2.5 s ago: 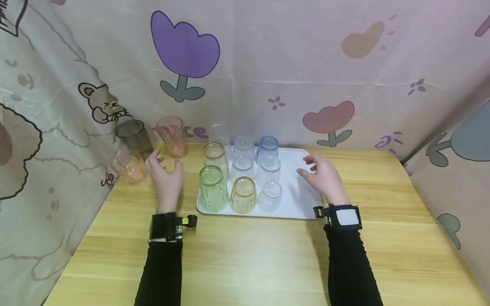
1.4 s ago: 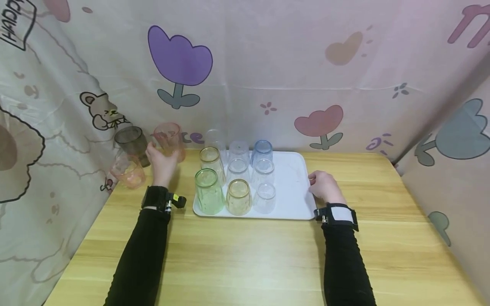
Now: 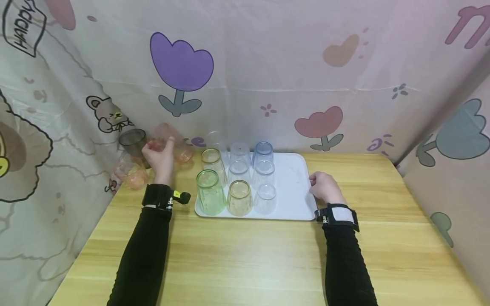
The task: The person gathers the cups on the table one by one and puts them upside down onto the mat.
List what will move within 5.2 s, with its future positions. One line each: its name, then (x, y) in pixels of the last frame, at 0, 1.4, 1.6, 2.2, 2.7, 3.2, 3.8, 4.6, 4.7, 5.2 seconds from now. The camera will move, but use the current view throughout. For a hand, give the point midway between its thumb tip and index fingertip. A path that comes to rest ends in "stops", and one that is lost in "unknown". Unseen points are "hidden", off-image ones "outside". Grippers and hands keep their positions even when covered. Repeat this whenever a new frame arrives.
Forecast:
tall pink translucent cup: (173, 143) (190, 138) (197, 138) (221, 141) (241, 149) (258, 154) (282, 148) (309, 143) (307, 145) (302, 155)
left hand: (162, 139) (175, 140) (182, 140) (205, 145) (227, 152) (241, 158) (262, 166) (288, 225) (286, 227) (279, 225)
right hand: (318, 186) (316, 185) (315, 183) (301, 146) (281, 149) (276, 154) (303, 144) (322, 139) (320, 140) (310, 148)

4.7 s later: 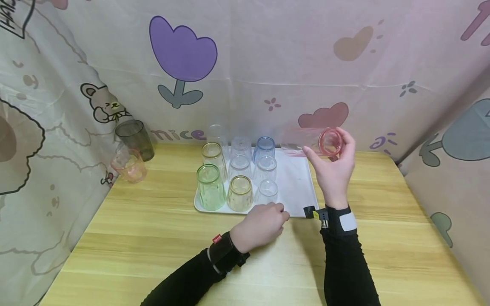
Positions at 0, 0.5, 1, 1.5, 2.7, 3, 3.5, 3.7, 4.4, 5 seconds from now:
tall pink translucent cup: (312, 142) (306, 152) (298, 153) (296, 151) stops
left hand: (288, 225) (280, 224) (282, 223) (282, 222) (280, 223) (281, 225) (285, 226) (287, 223) (226, 154) (147, 134)
right hand: (326, 138) (315, 145) (306, 143) (304, 140) (314, 153) (311, 171) (318, 182) (320, 183) stops

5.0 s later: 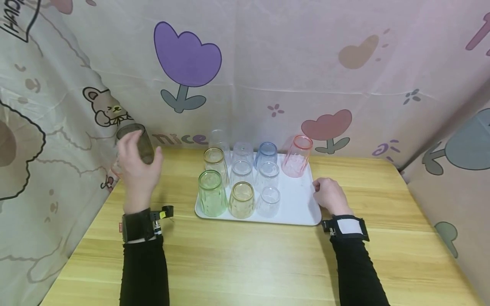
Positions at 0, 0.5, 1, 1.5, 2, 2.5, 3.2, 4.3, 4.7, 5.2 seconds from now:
short pink translucent cup: (130, 169) (130, 169) (126, 165) (128, 165) (137, 161) (161, 145) (196, 139) (260, 167) (262, 169) (271, 173)
left hand: (149, 139) (119, 157) (119, 165) (125, 165) (131, 156) (146, 143) (185, 136) (256, 159) (259, 161) (266, 168)
right hand: (322, 192) (321, 191) (322, 191) (321, 192) (321, 193) (322, 192) (322, 193) (294, 167) (282, 179) (279, 179)

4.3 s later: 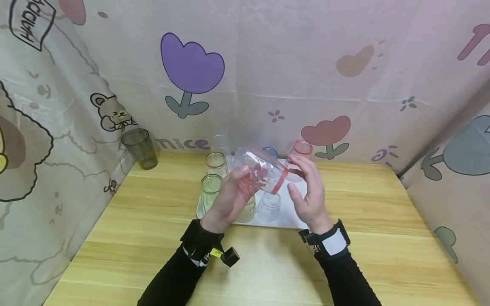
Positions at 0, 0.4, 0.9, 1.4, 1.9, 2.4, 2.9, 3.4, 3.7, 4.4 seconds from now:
short pink translucent cup: (262, 169) (264, 171) (272, 175) (292, 169) (309, 161) (318, 159) (316, 165) (308, 174) (303, 179) (297, 185)
left hand: (257, 162) (260, 164) (267, 171) (253, 165) (216, 151) (193, 151) (189, 166) (197, 177) (201, 183) (202, 184)
right hand: (294, 170) (283, 181) (280, 181) (303, 174) (320, 165) (326, 159) (324, 160) (314, 168) (310, 172) (304, 178)

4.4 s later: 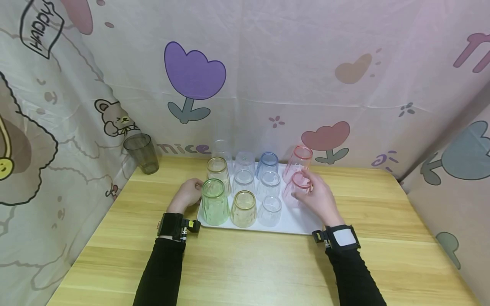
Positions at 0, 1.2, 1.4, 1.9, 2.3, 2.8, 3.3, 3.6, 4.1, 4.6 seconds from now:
tall dark gray translucent cup: (142, 154) (142, 154) (142, 154) (142, 151) (142, 151) (143, 151) (150, 148) (155, 150) (168, 148) (208, 150)
left hand: (203, 188) (146, 161) (140, 156) (142, 157) (140, 156) (141, 156) (151, 153) (157, 154) (171, 149) (209, 154)
right hand: (305, 182) (319, 172) (323, 177) (319, 192) (322, 200) (322, 200) (323, 200) (323, 200) (326, 195) (321, 167)

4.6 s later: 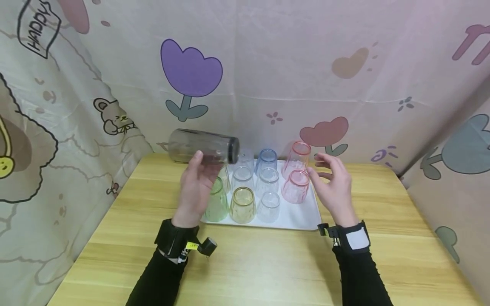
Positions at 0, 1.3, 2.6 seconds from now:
tall dark gray translucent cup: (204, 147) (262, 173) hidden
left hand: (206, 151) (257, 170) unknown
right hand: (319, 163) (282, 184) unknown

